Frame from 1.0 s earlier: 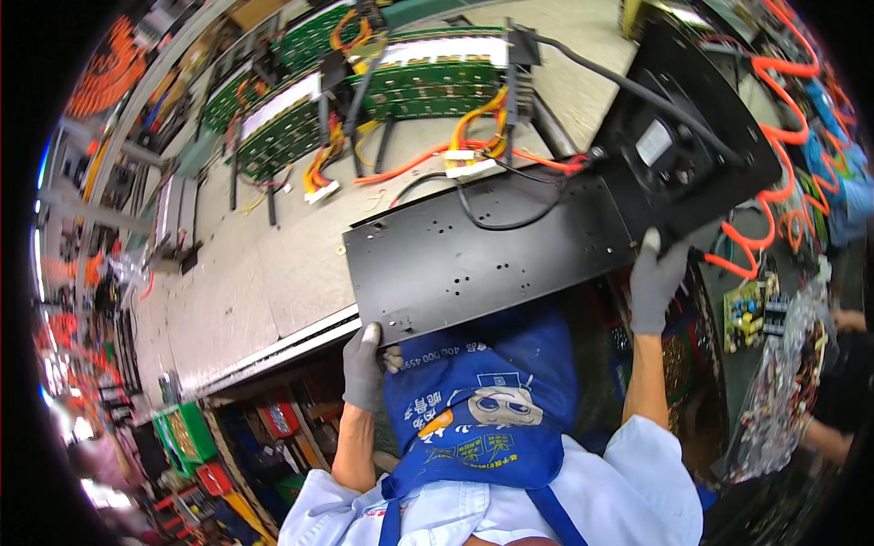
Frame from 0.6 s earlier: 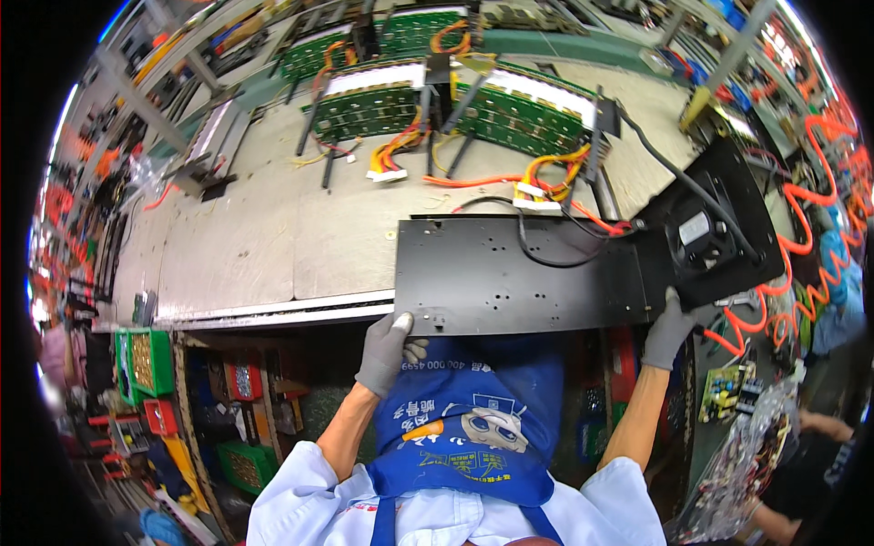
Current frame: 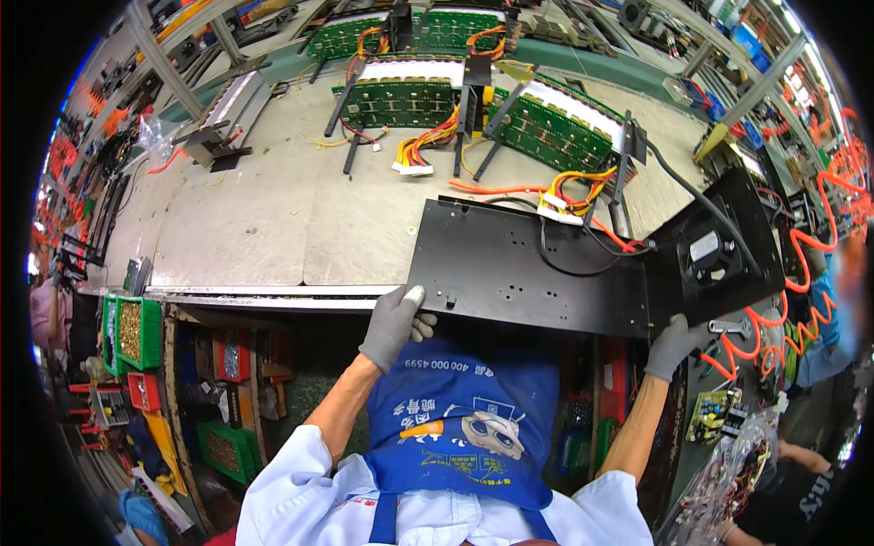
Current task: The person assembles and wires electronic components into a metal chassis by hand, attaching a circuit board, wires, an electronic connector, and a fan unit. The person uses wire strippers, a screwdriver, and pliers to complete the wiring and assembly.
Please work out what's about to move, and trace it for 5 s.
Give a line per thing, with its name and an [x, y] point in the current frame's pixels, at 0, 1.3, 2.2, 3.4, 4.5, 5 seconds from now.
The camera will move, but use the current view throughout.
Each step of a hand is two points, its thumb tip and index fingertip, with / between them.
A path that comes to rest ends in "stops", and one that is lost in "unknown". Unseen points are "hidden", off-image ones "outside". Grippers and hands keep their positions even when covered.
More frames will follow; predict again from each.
black metal chassis with fan and coiled power cord: [601, 273] [607, 341] [318, 185] [235, 240] [130, 186] [130, 166]
left hand: [418, 290]/[431, 298] [334, 308]/[362, 294] [193, 285]/[192, 274] [299, 281]/[288, 286] [168, 215]/[163, 214] [319, 251]/[308, 233]
right hand: [679, 314]/[692, 300] [723, 377]/[737, 349] [302, 266]/[355, 194] [415, 332]/[416, 303] [406, 316]/[405, 290] [402, 323]/[401, 297]

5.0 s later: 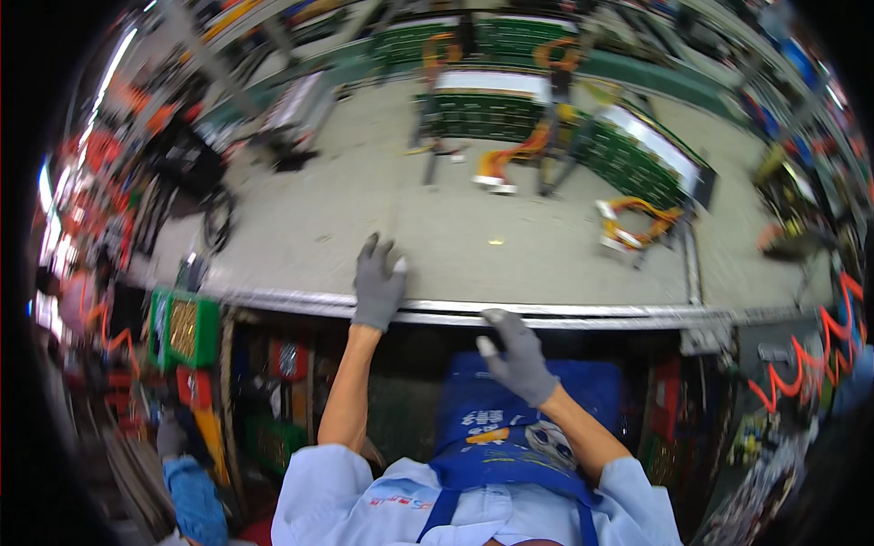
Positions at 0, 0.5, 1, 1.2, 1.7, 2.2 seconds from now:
green circuit board assembly with heatsink and wires: [488, 108] [488, 108] [488, 108] [488, 108] [440, 121] [291, 197]
left hand: [401, 261]/[390, 242] [509, 277]/[501, 250] [416, 162]/[390, 149] [419, 111]/[417, 124] [382, 128]/[387, 146] [239, 233]/[246, 242]
right hand: [487, 340]/[489, 315] [636, 309]/[656, 291] [660, 217]/[661, 215] [670, 220]/[667, 210] [682, 217]/[678, 203] [671, 214]/[671, 197]

